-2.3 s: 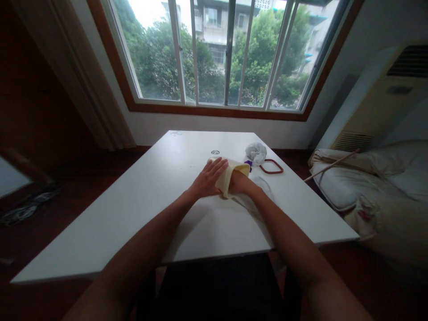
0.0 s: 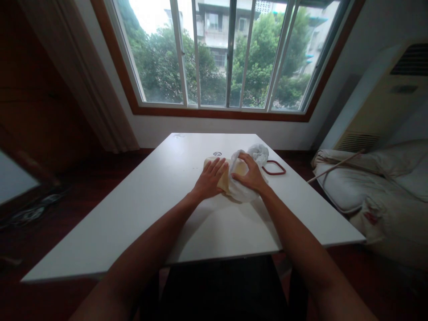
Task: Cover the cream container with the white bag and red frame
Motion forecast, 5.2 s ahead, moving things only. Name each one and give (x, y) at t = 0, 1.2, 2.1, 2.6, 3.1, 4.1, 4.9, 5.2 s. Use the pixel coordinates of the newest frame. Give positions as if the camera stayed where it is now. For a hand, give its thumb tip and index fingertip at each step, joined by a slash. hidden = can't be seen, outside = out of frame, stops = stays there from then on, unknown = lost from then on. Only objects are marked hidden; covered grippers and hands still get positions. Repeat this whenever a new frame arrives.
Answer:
translucent white plastic bag: (242, 178) (225, 167) (224, 167) (225, 169) (226, 172) stops
left hand: (227, 188)/(227, 164) (223, 180)/(208, 156) (205, 172)/(205, 174) (215, 185)/(209, 184) (210, 173)/(202, 160) (224, 186)/(211, 157) (223, 186)/(214, 160) unknown
right hand: (231, 175)/(235, 158) (239, 166)/(238, 153) (237, 174)/(240, 155) (235, 182)/(233, 168) (244, 166)/(246, 152) (237, 178)/(237, 157) (230, 192)/(224, 176) (230, 190)/(227, 169)

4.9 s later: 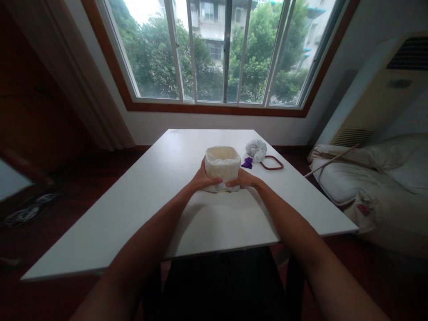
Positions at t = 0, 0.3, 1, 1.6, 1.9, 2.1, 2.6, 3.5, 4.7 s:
cream plastic container: (223, 168) (222, 167) (222, 168) (222, 159) (223, 161) (223, 161) (220, 162) (218, 160) (238, 167)
right hand: (228, 187)/(222, 171) (228, 185)/(224, 164) (238, 153)/(235, 159) (236, 160)/(235, 152) (238, 162)/(235, 154) (237, 162)/(235, 156) (228, 169)/(235, 153) (248, 165)/(246, 154) (229, 177)/(225, 177)

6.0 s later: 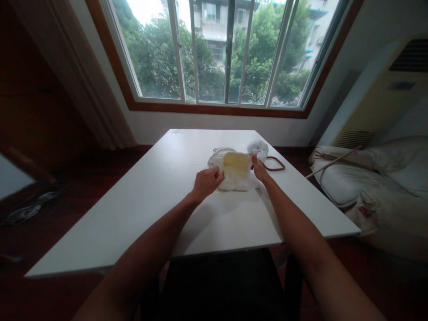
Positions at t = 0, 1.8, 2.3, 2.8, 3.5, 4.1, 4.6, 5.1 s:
cream plastic container: (236, 169) (221, 167) stops
translucent white plastic bag: (230, 173) (221, 172) (221, 170) (225, 176) stops
red rectangular frame: (273, 163) (273, 163) (273, 163) (273, 164) (272, 148) (223, 146) (223, 151) (222, 151)
right hand: (255, 155)/(241, 155) (230, 180)/(228, 164) (230, 183)/(229, 162) (264, 170)/(267, 169) (274, 156)/(274, 154) (238, 157)/(232, 154) (238, 159)/(235, 151) (239, 157)/(236, 150)

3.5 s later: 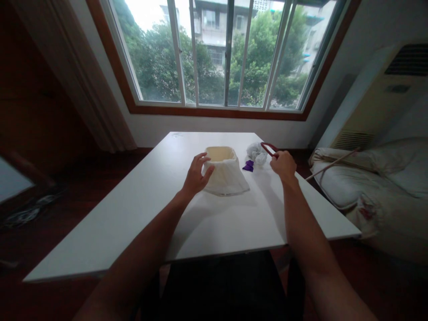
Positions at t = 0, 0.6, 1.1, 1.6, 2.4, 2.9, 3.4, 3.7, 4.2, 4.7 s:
red rectangular frame: (271, 151) (223, 149) (223, 153) (221, 154) (221, 149) (220, 152) stops
left hand: (213, 168)/(211, 160) (212, 166)/(204, 152) (211, 165)/(211, 157) (214, 166)/(214, 161) (206, 162)/(208, 160) (203, 161)/(203, 150) (212, 163)/(209, 152) (210, 162)/(210, 155) stops
right hand: (273, 158)/(274, 156) (237, 160)/(231, 157) (237, 161)/(234, 154) (239, 159)/(236, 152) (243, 158)/(240, 146) (239, 161)/(237, 158) (233, 161)/(232, 158) stops

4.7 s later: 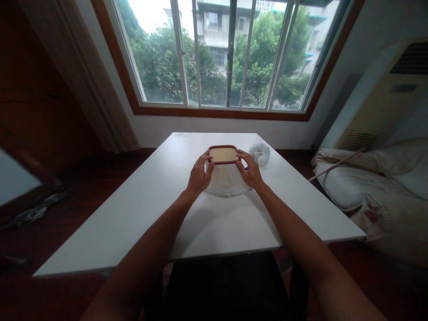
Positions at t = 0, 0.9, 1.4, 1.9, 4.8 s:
left hand: (214, 163)/(213, 158) (215, 164)/(212, 160) (213, 161)/(212, 161) (216, 151)/(213, 145) unknown
right hand: (238, 163)/(235, 155) (237, 164)/(235, 156) (237, 165)/(235, 157) (232, 149)/(230, 145) (233, 175)/(233, 167)

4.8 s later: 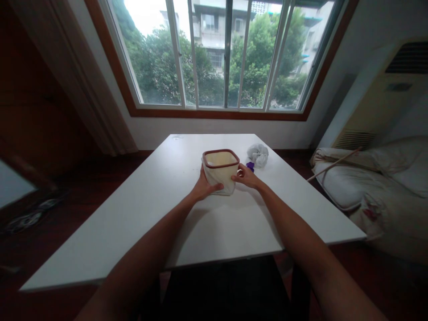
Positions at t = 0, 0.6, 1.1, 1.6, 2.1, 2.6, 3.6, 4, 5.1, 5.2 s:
cream plastic container: (221, 172) (221, 171) (221, 168) (222, 167) (223, 167) (222, 166) (277, 158) stops
translucent white plastic bag: (220, 177) (221, 177) (220, 174) (222, 171) (223, 171) (222, 170) (272, 161) stops
red rectangular frame: (221, 159) (221, 159) (221, 156) (222, 150) (223, 150) (222, 149) (279, 146) stops
right hand: (231, 177)/(231, 168) (230, 183)/(231, 175) (228, 185)/(230, 177) (238, 172)/(237, 153) (230, 182)/(224, 162) (228, 181)/(226, 160) (269, 165)/(295, 157) (268, 163)/(300, 157) (232, 181)/(236, 173) unknown

